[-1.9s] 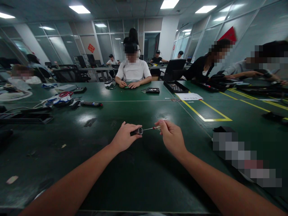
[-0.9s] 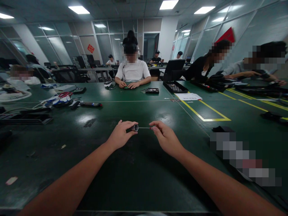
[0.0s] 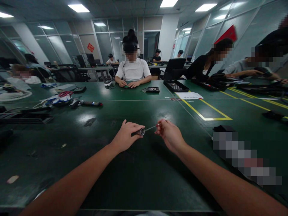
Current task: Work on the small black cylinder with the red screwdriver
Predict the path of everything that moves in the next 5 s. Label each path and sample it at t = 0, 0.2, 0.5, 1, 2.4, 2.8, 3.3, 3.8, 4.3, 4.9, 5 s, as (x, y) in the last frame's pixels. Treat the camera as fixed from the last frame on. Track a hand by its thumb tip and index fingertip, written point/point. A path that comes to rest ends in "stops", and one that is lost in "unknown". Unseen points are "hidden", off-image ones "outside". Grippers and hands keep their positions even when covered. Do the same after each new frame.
right hand: (160, 117)/(158, 123) (162, 117)/(160, 122) (161, 117)/(158, 121) (156, 123)/(154, 123) (157, 123)/(152, 128) (157, 124)/(153, 126) (156, 123)/(153, 124) (160, 118)/(157, 121) (161, 117)/(158, 120) (157, 123)/(153, 124) (158, 122)/(153, 126)

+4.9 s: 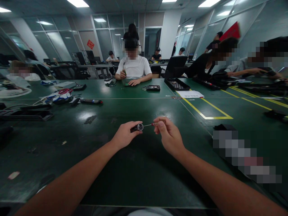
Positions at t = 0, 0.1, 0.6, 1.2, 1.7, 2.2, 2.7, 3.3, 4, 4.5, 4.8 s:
right hand: (158, 121)/(153, 122) (159, 120)/(153, 124) (159, 121)/(153, 122) (159, 120)/(153, 124) (157, 122)/(152, 122) (163, 115)/(161, 121) (163, 116)/(159, 119) (161, 119)/(157, 120) (159, 120)/(154, 124) (164, 114)/(162, 120) (165, 114)/(161, 117)

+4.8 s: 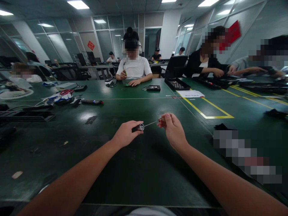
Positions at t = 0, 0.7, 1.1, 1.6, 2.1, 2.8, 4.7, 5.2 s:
small black cylinder with silver rim: (139, 128) (139, 128) (134, 122) (137, 131) (138, 138) (55, 127) hidden hidden
left hand: (142, 132)/(144, 122) (142, 132)/(143, 124) (137, 123)/(139, 117) (146, 133)/(146, 134) (144, 142)/(143, 140) (55, 117)/(60, 120) unknown

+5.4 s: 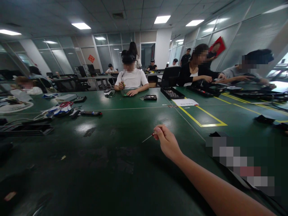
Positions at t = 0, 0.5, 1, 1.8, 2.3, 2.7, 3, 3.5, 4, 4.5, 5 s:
small black cylinder with silver rim: hidden (108, 139) (140, 140) stops

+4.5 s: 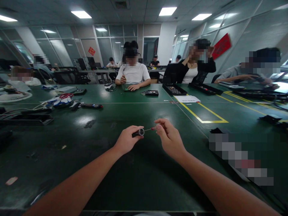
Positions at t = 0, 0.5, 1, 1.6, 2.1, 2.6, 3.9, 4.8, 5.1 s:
right hand: (157, 124)/(153, 124) (162, 120)/(160, 126) (163, 120)/(159, 123) (161, 123)/(155, 122) (158, 124)/(155, 120) (158, 123)/(156, 121) (160, 124)/(154, 122) (157, 124)/(154, 124) (163, 118)/(160, 123)

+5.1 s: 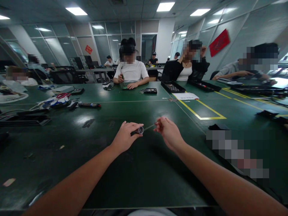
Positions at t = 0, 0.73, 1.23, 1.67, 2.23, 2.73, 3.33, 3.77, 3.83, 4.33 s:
right hand: (161, 116)/(158, 121) (158, 118)/(155, 121) (158, 121)/(152, 121) (156, 122)/(154, 121) (157, 119)/(153, 121) (160, 116)/(157, 120) (158, 119)/(153, 122) (157, 120)/(152, 122) (157, 121)/(152, 120) (156, 122)/(152, 119)

